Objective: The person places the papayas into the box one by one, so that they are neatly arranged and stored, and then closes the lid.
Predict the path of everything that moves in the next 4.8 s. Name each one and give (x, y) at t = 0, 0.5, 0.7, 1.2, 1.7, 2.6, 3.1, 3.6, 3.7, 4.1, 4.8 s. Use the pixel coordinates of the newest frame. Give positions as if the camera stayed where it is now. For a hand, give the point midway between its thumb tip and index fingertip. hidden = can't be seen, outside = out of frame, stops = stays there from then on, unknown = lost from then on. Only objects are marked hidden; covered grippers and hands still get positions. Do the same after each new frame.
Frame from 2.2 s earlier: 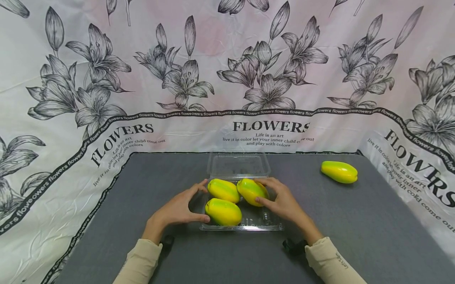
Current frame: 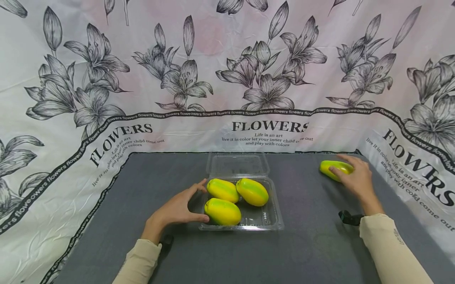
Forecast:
yellow-green papaya: (338, 170) (337, 171) (337, 171) (334, 169) (311, 169) (273, 184) (256, 202) (254, 210) stops
right hand: (336, 160) (336, 162) (337, 165) (335, 164) (315, 165) (279, 181) (261, 200) (259, 208) (259, 210) (260, 212) (262, 207)

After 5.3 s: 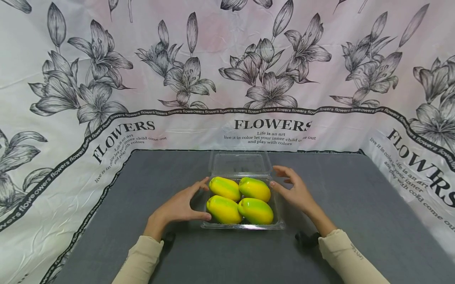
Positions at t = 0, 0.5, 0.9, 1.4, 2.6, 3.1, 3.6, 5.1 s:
right hand: (274, 175) (273, 164) (273, 163) (271, 162) (275, 153) (279, 151) (281, 158) (285, 197)

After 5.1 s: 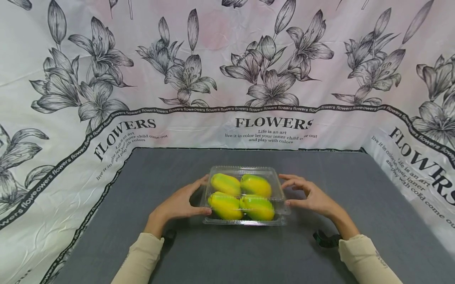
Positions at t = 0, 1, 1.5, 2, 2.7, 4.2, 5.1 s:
yellow-green papaya: (257, 208) (257, 206) (257, 205) (258, 203) (257, 201) (257, 195) (256, 190)
clear plastic box with hinged lid: (244, 196) (244, 195) (243, 195) (243, 193) (244, 190) (243, 185) (243, 181)
right hand: (286, 195) (286, 198) (283, 201) (283, 198) (283, 196) (283, 207) (280, 198)

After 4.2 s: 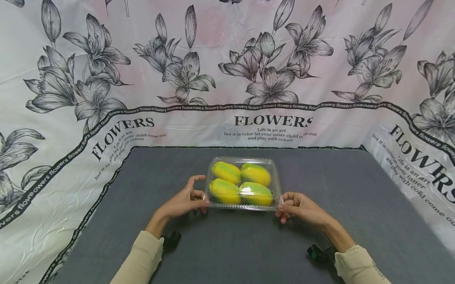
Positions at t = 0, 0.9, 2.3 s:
right hand: (282, 206) (279, 197) (280, 197)

